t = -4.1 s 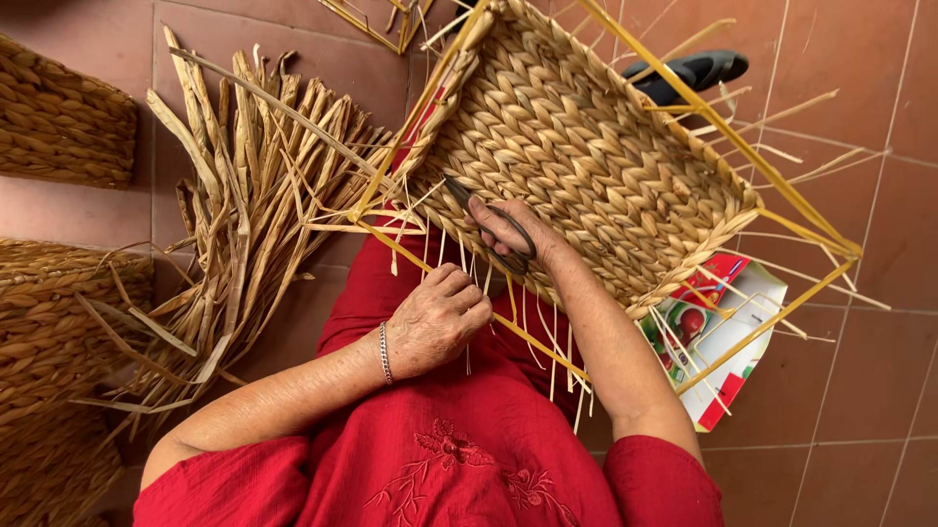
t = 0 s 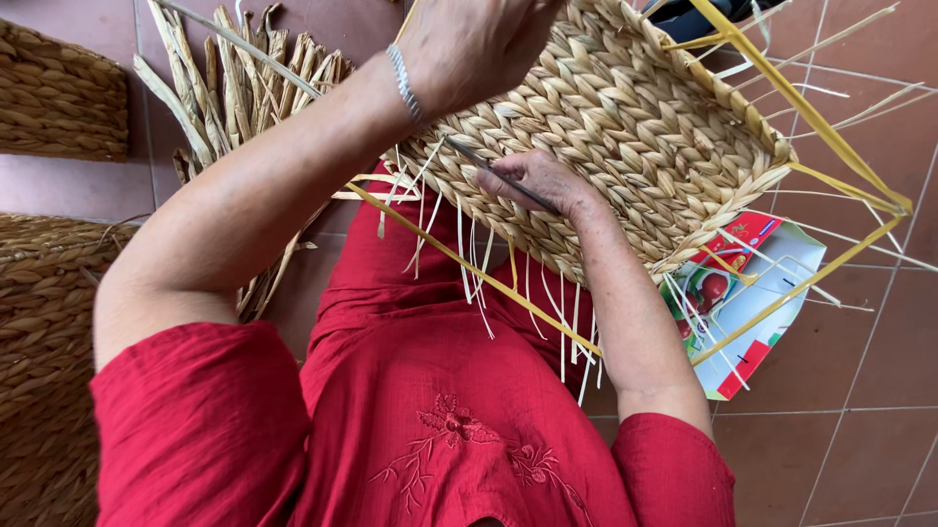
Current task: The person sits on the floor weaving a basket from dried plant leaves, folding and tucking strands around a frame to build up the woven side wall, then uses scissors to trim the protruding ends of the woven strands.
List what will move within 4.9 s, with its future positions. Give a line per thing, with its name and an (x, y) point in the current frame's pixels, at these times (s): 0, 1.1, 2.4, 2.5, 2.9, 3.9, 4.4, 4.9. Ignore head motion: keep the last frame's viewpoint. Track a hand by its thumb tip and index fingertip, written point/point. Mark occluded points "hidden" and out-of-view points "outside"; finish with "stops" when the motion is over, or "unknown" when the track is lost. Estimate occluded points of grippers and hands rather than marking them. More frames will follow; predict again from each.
woven basket on yellow frame: (594, 124) (595, 129) (567, 139) (568, 131) (578, 133) (574, 131) stops
dark metal scissors: (506, 179) (487, 184) (619, 151) (618, 156) (619, 167) (649, 132) (637, 135) (690, 199)
left hand: (543, 31)/(538, 29) (418, 178)/(413, 173) (498, 108)/(491, 110) (536, 63)/(523, 58) outside/(601, 5) (627, 25)/(614, 41) (618, 28)/(609, 42) (623, 89)/(640, 92)
right hand: (476, 180)/(487, 194) (471, 158)/(471, 198) (609, 128)/(595, 151) (608, 130)/(592, 157) (609, 140)/(590, 161) (629, 96)/(621, 127) (614, 108)/(619, 148) (736, 165)/(675, 166)

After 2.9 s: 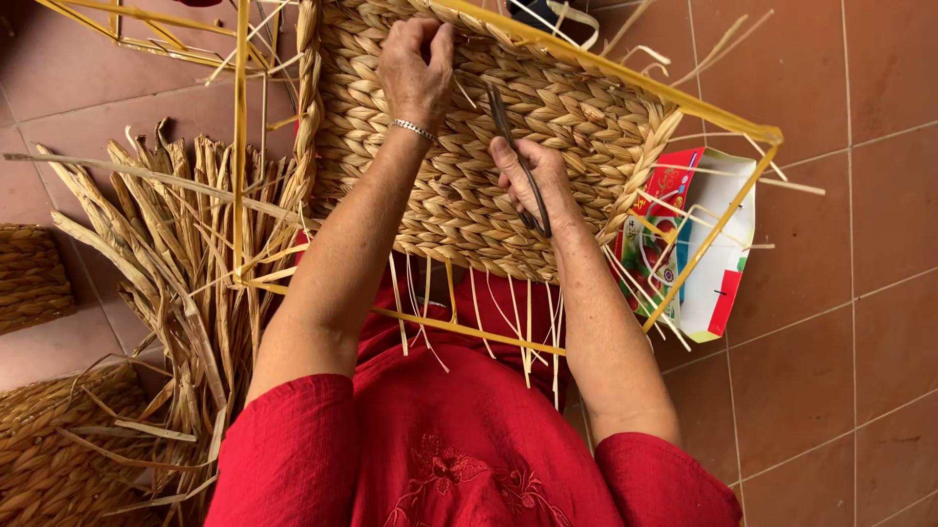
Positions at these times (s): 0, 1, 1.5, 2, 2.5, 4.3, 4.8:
woven basket on yellow frame: (472, 143) (468, 143) (468, 143) (466, 146) (471, 141) hidden (451, 167)
dark metal scissors: (520, 161) (532, 121) (524, 127) (593, 168) (581, 176) (601, 180) (625, 217)
left hand: (450, 11)/(443, 24) (473, 34)/(469, 51) (468, 38)/(466, 53) (498, 89)/(513, 86) (577, 85)/(566, 87) unknown
right hand: (497, 142)/(495, 163) (496, 98)/(510, 124) (490, 112)/(515, 143) (615, 126)/(573, 141) (589, 135)/(562, 177) (569, 134)/(586, 153) (620, 153)/(605, 156)

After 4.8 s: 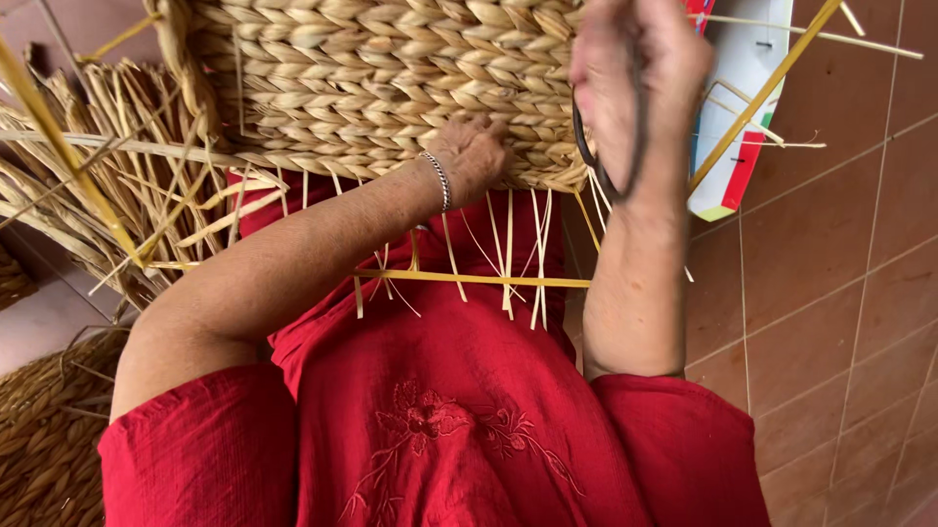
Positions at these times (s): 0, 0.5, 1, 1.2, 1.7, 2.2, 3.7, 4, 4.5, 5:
dark metal scissors: (616, 102) (748, 373) (566, 242) (544, 224) (535, 226) (572, 258) (577, 228) (576, 230) (563, 251) (554, 247)
left hand: (484, 170)/(493, 154) (504, 154)/(502, 149) (513, 160)/(507, 153) (520, 160)/(509, 153) (537, 154)/(528, 149) (559, 174)/(559, 159) (551, 168)/(546, 162) (543, 163)/(540, 157) stops
right hand: (602, 3)/(584, 8) (750, 387)/(689, 318) (550, 261)/(571, 216) (538, 249)/(562, 198) (533, 236)/(553, 206) (562, 253)/(553, 234) (579, 217)/(558, 208) (573, 227)/(556, 219) (596, 231)/(547, 266) (596, 213)/(516, 222)

